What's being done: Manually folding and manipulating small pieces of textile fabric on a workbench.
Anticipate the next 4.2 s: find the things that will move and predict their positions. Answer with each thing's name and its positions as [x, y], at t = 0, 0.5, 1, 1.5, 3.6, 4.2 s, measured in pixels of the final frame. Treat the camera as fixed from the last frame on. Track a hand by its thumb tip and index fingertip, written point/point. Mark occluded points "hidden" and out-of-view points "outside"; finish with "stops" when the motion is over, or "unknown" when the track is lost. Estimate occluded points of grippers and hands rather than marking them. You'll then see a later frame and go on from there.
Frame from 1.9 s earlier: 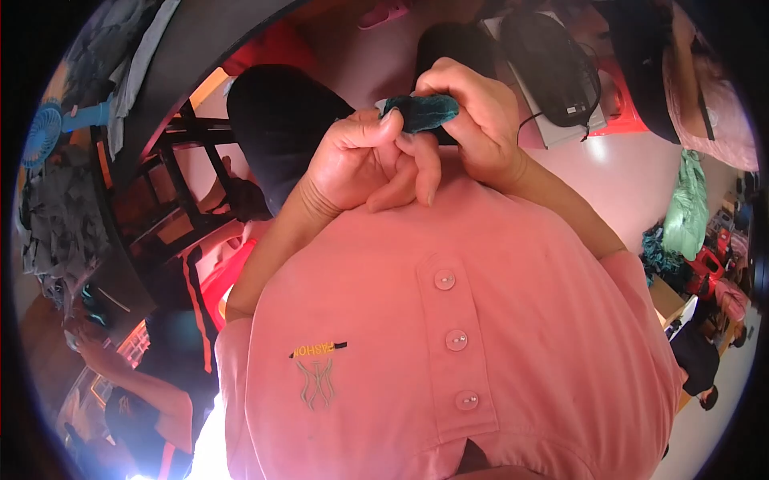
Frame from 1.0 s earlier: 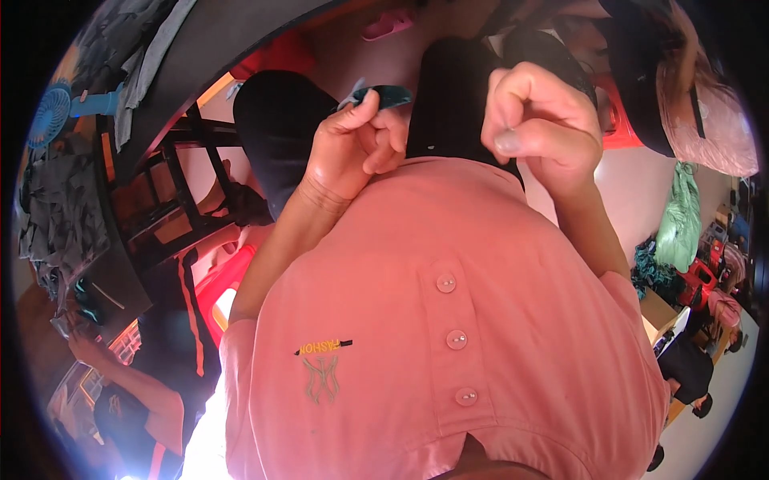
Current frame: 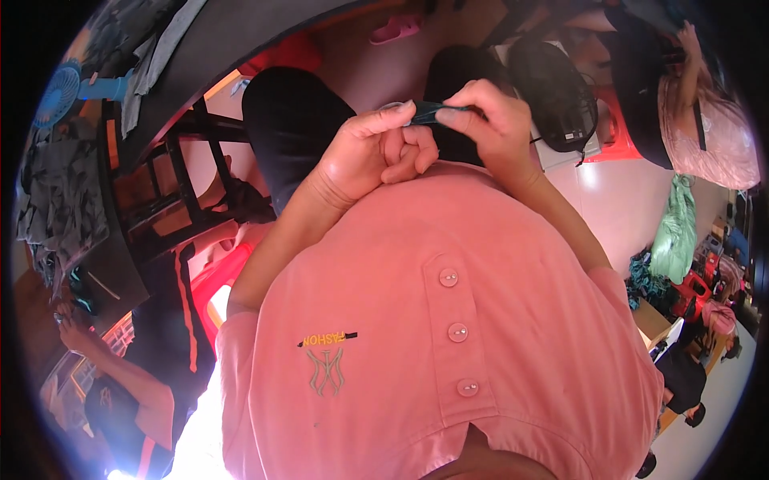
teal velvet fabric piece with gray backing: [430, 113] [479, 66] [421, 78] [444, 76] [435, 73] [437, 75]
left hand: [406, 104]/[426, 142] [415, 88]/[427, 104] [426, 89]/[435, 76] [423, 76]/[413, 66] [424, 76]/[430, 56] [427, 81]/[439, 66]
right hand: [444, 114]/[454, 109] [486, 96]/[491, 86] [465, 118]/[470, 107] [470, 84]/[471, 75] [421, 137]/[423, 133] [448, 88]/[452, 82]

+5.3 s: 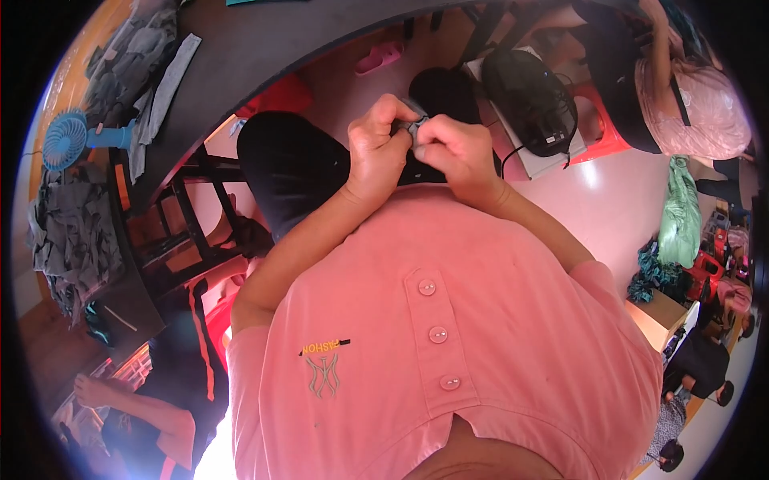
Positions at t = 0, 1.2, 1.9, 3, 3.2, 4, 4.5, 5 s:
teal velvet fabric piece with gray backing: [412, 127] [415, 131] [399, 130] [403, 122] [399, 119] [391, 125] [387, 127] [394, 116]
left hand: [403, 136]/[416, 124] [405, 134]/[427, 120] [390, 135]/[409, 120] [399, 121]/[417, 109] [394, 125]/[412, 114] [386, 127]/[405, 110] [383, 121]/[399, 106] [391, 120]/[404, 100]
right hand: [419, 148]/[426, 145] [428, 137]/[431, 131] [414, 150]/[412, 139] [415, 131]/[410, 118] [411, 131]/[406, 120] [404, 152]/[395, 123] [398, 159]/[388, 125] [423, 110]/[419, 95]

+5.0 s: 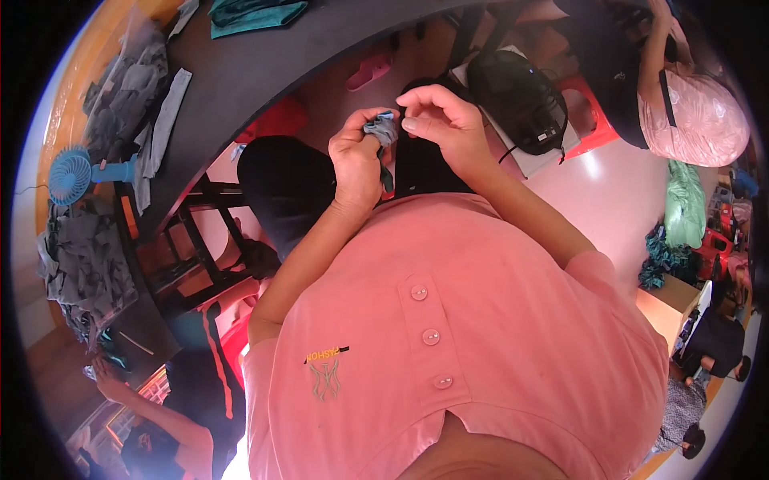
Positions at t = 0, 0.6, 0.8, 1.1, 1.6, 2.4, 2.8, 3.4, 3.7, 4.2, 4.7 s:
teal velvet fabric piece with gray backing: [383, 131] [393, 138] [396, 143] [392, 141] [382, 130] [396, 139] [411, 134] [422, 151] [362, 114] [353, 130] [360, 141]
left hand: [381, 135]/[392, 114] [387, 144]/[401, 122] [392, 144]/[408, 125] [392, 143]/[404, 128] [379, 134]/[384, 116] [394, 140]/[396, 134] [407, 136]/[408, 132] [427, 165]/[441, 170] [351, 117]/[394, 158] [343, 130]/[374, 170] [360, 140]/[378, 151]
right hand: [411, 122]/[405, 108] [417, 128]/[417, 120] [421, 131]/[419, 122] [411, 134]/[408, 114] [390, 134]/[374, 109] [409, 128]/[400, 99] [418, 124]/[408, 116] [367, 123]/[371, 117] [382, 113]/[382, 108] [474, 242]/[437, 257] [395, 133]/[386, 126]

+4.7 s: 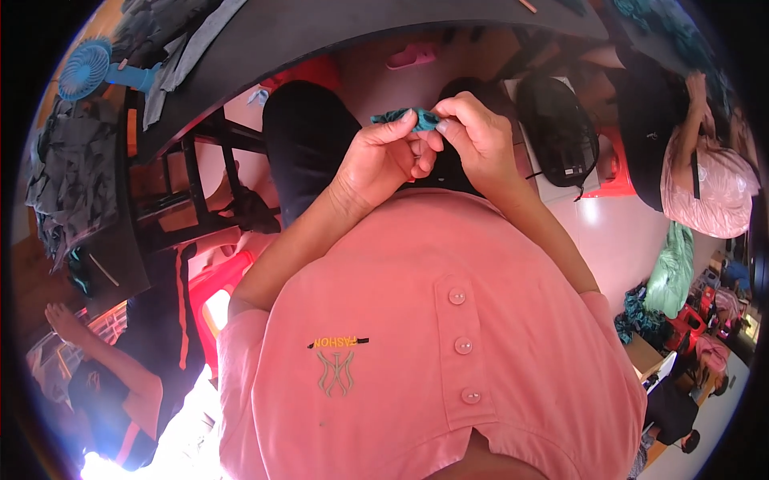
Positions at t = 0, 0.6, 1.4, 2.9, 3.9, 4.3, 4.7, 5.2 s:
teal velvet fabric piece with gray backing: [410, 119] [377, 107] [399, 115] [408, 125] [396, 121] [413, 131] [427, 122] [419, 122]
left hand: [413, 118]/[426, 135] [432, 128]/[432, 143] [423, 126]/[423, 137] [434, 144]/[430, 151] [431, 148]/[421, 156] [429, 148]/[427, 161] [426, 128]/[438, 169] [431, 128]/[433, 169]
right hand: [446, 123]/[440, 113] [448, 124]/[447, 119] [444, 128]/[438, 126] [455, 133]/[445, 116] [453, 135]/[449, 114] [454, 139]/[453, 120] [453, 132]/[456, 116] [461, 133]/[465, 123]

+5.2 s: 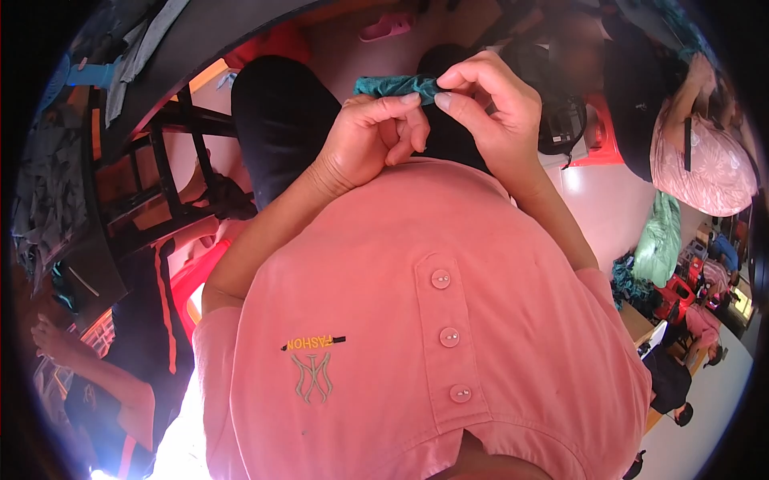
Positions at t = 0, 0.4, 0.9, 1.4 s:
left hand: [412, 93]/[415, 137] [409, 88]/[415, 127] [391, 80]/[413, 100] [402, 90]/[416, 102]
right hand: [445, 97]/[450, 85] [440, 102]/[449, 99] [440, 99]/[442, 89] [427, 99]/[427, 93]

